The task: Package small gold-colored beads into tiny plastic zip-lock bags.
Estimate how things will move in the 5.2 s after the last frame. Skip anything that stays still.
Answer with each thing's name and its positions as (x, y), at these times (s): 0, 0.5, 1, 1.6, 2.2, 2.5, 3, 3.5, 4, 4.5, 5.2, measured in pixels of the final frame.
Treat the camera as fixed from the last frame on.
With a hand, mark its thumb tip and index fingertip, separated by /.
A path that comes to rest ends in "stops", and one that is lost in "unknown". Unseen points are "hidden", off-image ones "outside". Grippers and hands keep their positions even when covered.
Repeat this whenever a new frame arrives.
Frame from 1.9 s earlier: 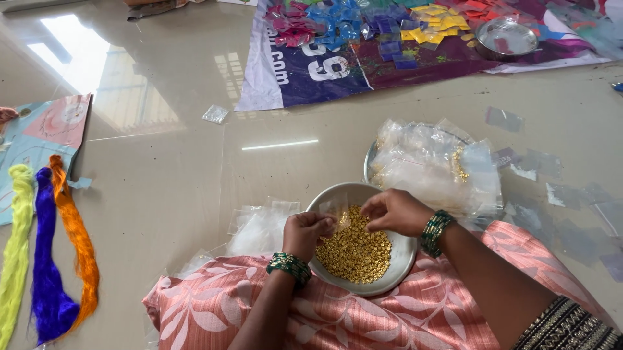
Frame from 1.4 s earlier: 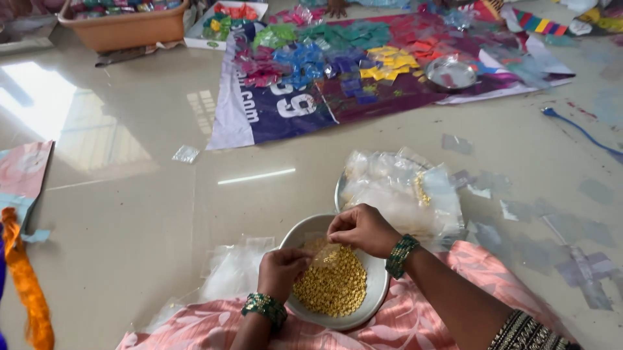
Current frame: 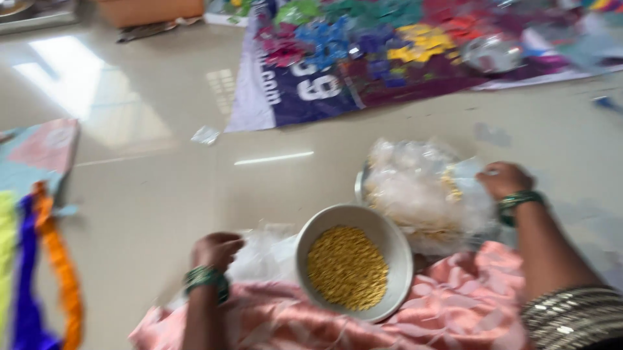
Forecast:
small clear zip-lock bag: hidden hidden hidden (274, 228) (319, 261) (334, 248) (320, 254) (310, 239) (307, 247) stops
left hand: (238, 241)/(239, 238) (291, 256)/(271, 239) (278, 236)/(275, 236) (264, 220)/(263, 223) (307, 246)/(299, 250) (282, 248)/(282, 242) (317, 250)/(315, 253) (316, 251)/(318, 244) (313, 254)/(307, 255) (308, 244)/(306, 244) (314, 251)/(300, 253)
right hand: (477, 177)/(487, 171) (390, 194)/(393, 178) (369, 219)/(369, 204) (367, 234)/(364, 220) (343, 242)/(336, 239) (348, 233)/(340, 231) (335, 247)/(328, 246) (328, 246)/(322, 249) (335, 288)/(337, 265) (345, 288)/(341, 285) (344, 246)/(340, 243)

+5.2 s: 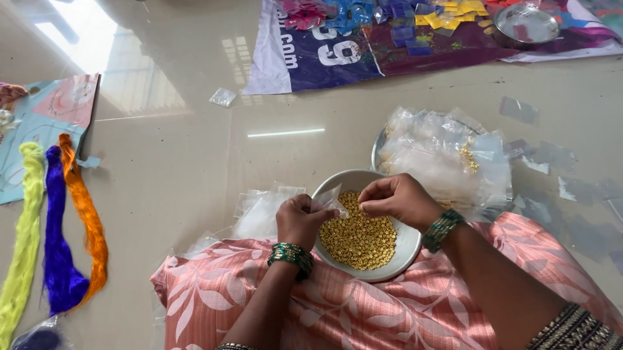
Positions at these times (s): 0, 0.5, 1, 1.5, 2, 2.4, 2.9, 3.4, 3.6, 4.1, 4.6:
small clear zip-lock bag: (331, 202) (333, 202) (337, 212) (341, 214) (347, 213) (381, 208) (478, 146) (482, 147) stops
small clear zip-lock bag: hidden hidden hidden hidden hidden (337, 212) (326, 203) (340, 207) (342, 203) (333, 200) (338, 211)
left hand: (335, 210)/(322, 213) (339, 213)/(322, 217) (346, 222)/(330, 225) (344, 221)/(330, 224) (340, 219)/(335, 221) (330, 222)/(329, 220) (325, 211)/(326, 213) (330, 215)/(327, 217) (339, 215)/(334, 216) (329, 211)/(320, 208) (332, 223)/(326, 221)
right hand: (365, 207)/(361, 204) (354, 204)/(349, 198) (351, 209)/(347, 204) (355, 205)/(348, 200) (359, 206)/(358, 204) (375, 193)/(385, 196) (490, 135)/(493, 140) (487, 151)/(497, 164) (416, 177)/(418, 181) (358, 254)/(358, 252) (350, 206)/(348, 199)

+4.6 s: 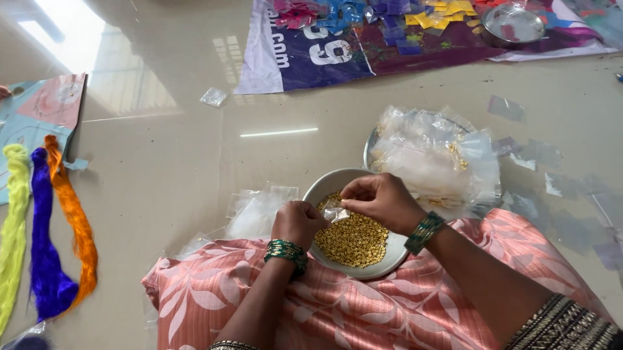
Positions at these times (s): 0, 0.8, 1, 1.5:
small clear zip-lock bag: (333, 211) (340, 208) (343, 204) (464, 146)
left hand: (327, 223)/(320, 221) (330, 218)/(331, 217) (328, 215)/(330, 219) (305, 199)/(313, 195)
right hand: (345, 205)/(344, 199) (352, 203)/(349, 202) (360, 194)/(358, 193) (479, 145)/(481, 145)

